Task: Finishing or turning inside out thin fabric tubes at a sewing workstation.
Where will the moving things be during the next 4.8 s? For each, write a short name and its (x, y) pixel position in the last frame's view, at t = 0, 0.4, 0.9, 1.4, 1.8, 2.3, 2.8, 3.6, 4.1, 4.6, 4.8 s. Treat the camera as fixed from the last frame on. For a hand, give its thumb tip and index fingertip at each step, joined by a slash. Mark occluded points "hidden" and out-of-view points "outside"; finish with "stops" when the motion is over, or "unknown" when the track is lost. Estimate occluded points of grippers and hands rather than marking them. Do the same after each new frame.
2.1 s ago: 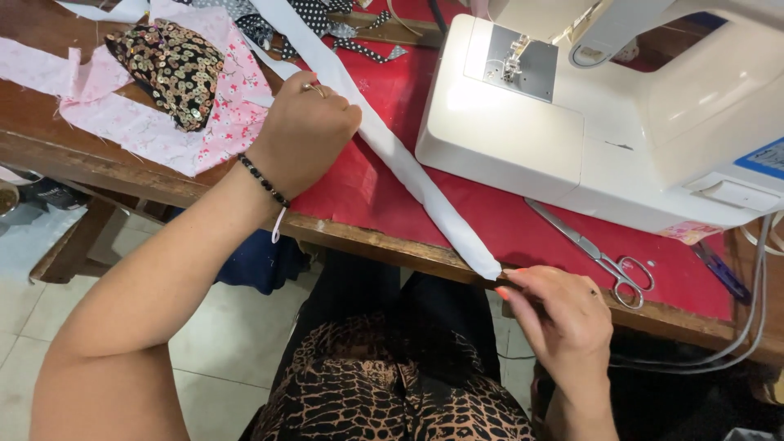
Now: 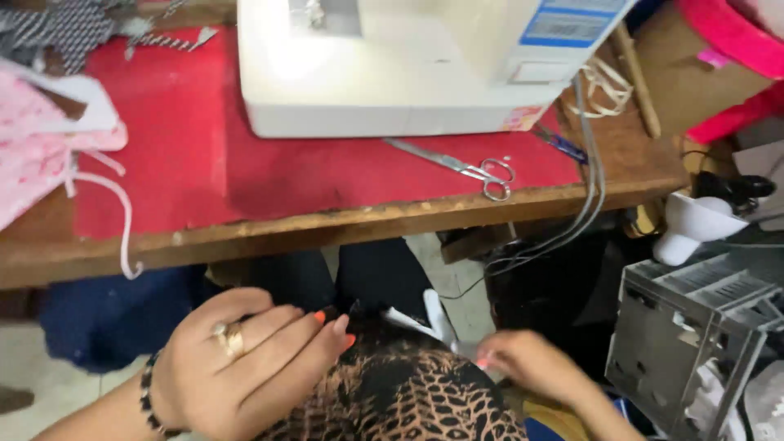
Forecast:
white fabric tube: (431, 318) (492, 276) (485, 161) (136, 102) (147, 115) (166, 114) (167, 103) (172, 105) (172, 108) (170, 112) (189, 129)
left hand: (351, 326)/(337, 320) (386, 328)/(394, 305) (426, 242)/(432, 221) (251, 231)/(275, 188) (267, 251)/(256, 231) (289, 221)/(278, 215) (257, 211)/(254, 213) (270, 220)/(265, 227) (279, 219)/(277, 218) (246, 196)/(251, 192) (159, 119)/(182, 79)
right hand: (497, 337)/(486, 328) (517, 297)/(517, 295) (511, 120)/(517, 116) (176, 75)/(64, 7) (304, 207)/(291, 195) (312, 207)/(298, 200) (329, 187)/(318, 187) (304, 199)/(300, 204) (300, 213)/(299, 213) (294, 204)/(301, 199) (286, 199)/(297, 200)

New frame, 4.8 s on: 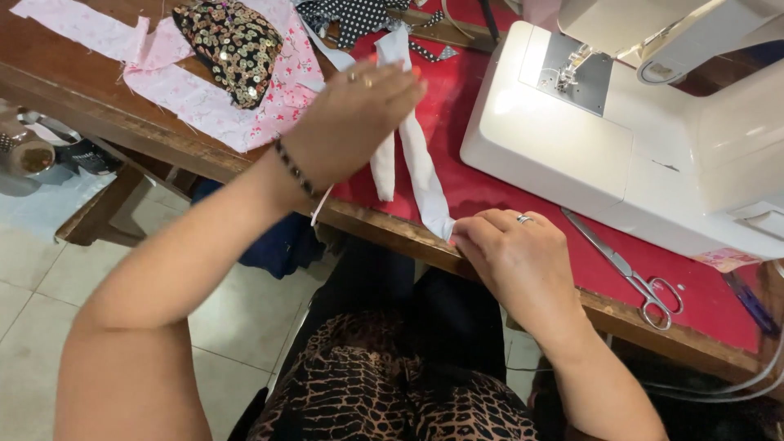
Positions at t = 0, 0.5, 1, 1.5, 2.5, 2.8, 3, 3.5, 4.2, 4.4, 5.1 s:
white fabric tube: (412, 135) (412, 121) (412, 122) (409, 116) (431, 111) (430, 113) (424, 116) (430, 116) (435, 117) (431, 113) (432, 106)
left hand: (389, 114)/(426, 92) (354, 83)/(392, 69) (365, 81)/(390, 76) (356, 72)/(370, 71) (454, 248)/(436, 247) (451, 239)/(432, 251) (444, 249)/(427, 254) (443, 241)/(430, 248) (452, 237)/(439, 243) (447, 232)/(439, 238) (352, 112)/(404, 49)
right hand: (455, 230)/(462, 235) (483, 256)/(489, 265) (487, 275)/(485, 270) (474, 252)/(482, 256) (476, 239)/(475, 238) (485, 233)/(480, 231) (486, 235)/(480, 234) (471, 238)/(470, 245) (476, 245)/(468, 236) (462, 234)/(464, 232) (470, 241)/(473, 236)

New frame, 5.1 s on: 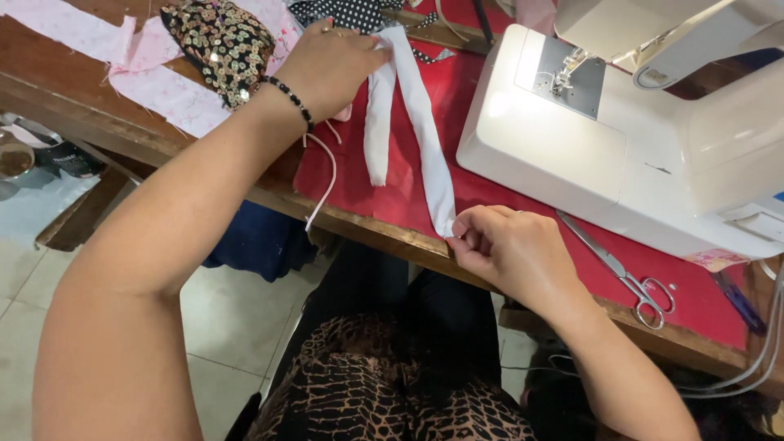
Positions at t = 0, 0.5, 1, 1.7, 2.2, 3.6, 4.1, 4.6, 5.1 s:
white fabric tube: (418, 108) (426, 129) (401, 101) (395, 86) (405, 87) (422, 86) (416, 87) (415, 90) (411, 98)
left hand: (337, 114)/(389, 50) (366, 86)/(392, 47) (391, 27)/(394, 36) (400, 219)/(393, 223) (405, 223)/(393, 225) (419, 211)/(412, 219) (435, 225)/(422, 219) (436, 227)/(436, 219) (367, 58)/(397, 66)
right hand: (457, 243)/(460, 238) (483, 270)/(491, 282) (439, 272)/(445, 245) (430, 220)/(431, 231) (425, 232)/(435, 229) (448, 218)/(453, 232) (455, 230)/(449, 224) (451, 239)/(455, 239) (449, 242)/(452, 243)

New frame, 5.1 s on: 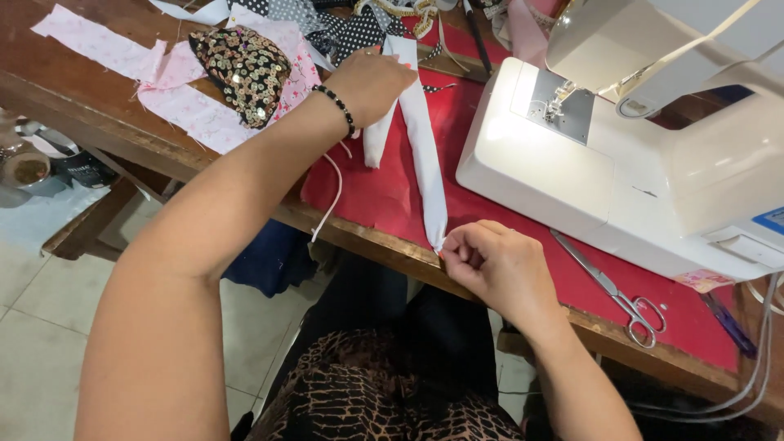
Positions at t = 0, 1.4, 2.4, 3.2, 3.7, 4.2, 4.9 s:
left hand: (376, 82)/(403, 91) (423, 275)/(413, 272) (420, 258)/(418, 253) (420, 228)/(423, 226) (391, 92)/(404, 102) (383, 89)/(422, 77) (417, 267)/(398, 282)
right hand: (449, 254)/(452, 256) (441, 260)/(442, 262) (458, 253)/(459, 269) (442, 244)/(447, 243) (452, 250)/(458, 261) (455, 294)/(457, 284) (442, 272)/(439, 281)

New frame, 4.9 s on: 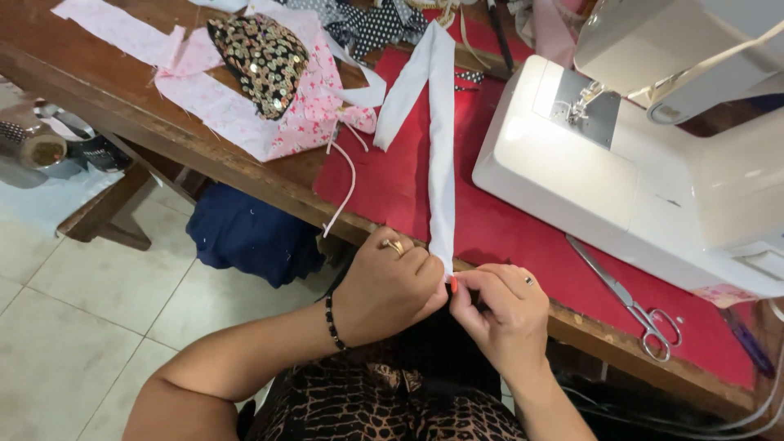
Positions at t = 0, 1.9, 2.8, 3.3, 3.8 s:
white fabric tube: (441, 120) (534, 403) outside outside hidden
left hand: (436, 270)/(416, 284) (276, 335)/(282, 313) (439, 331)/(456, 322) (465, 352)/(472, 352) (452, 376)/(467, 376)
right hand: (461, 275)/(458, 285) outside outside outside outside

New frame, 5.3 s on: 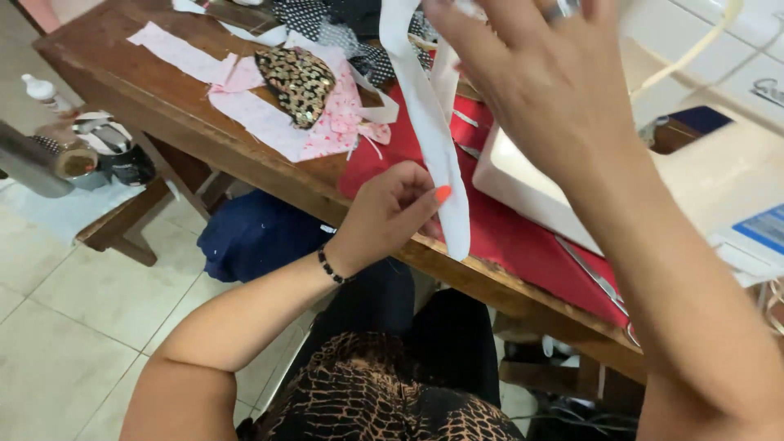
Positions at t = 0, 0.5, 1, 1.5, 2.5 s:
white fabric tube: (423, 104) (374, 122) (364, 116) stops
left hand: (447, 197)/(434, 205) (432, 209)/(415, 198) (425, 252)/(427, 241) (427, 245)/(414, 245) (426, 239)/(406, 252)

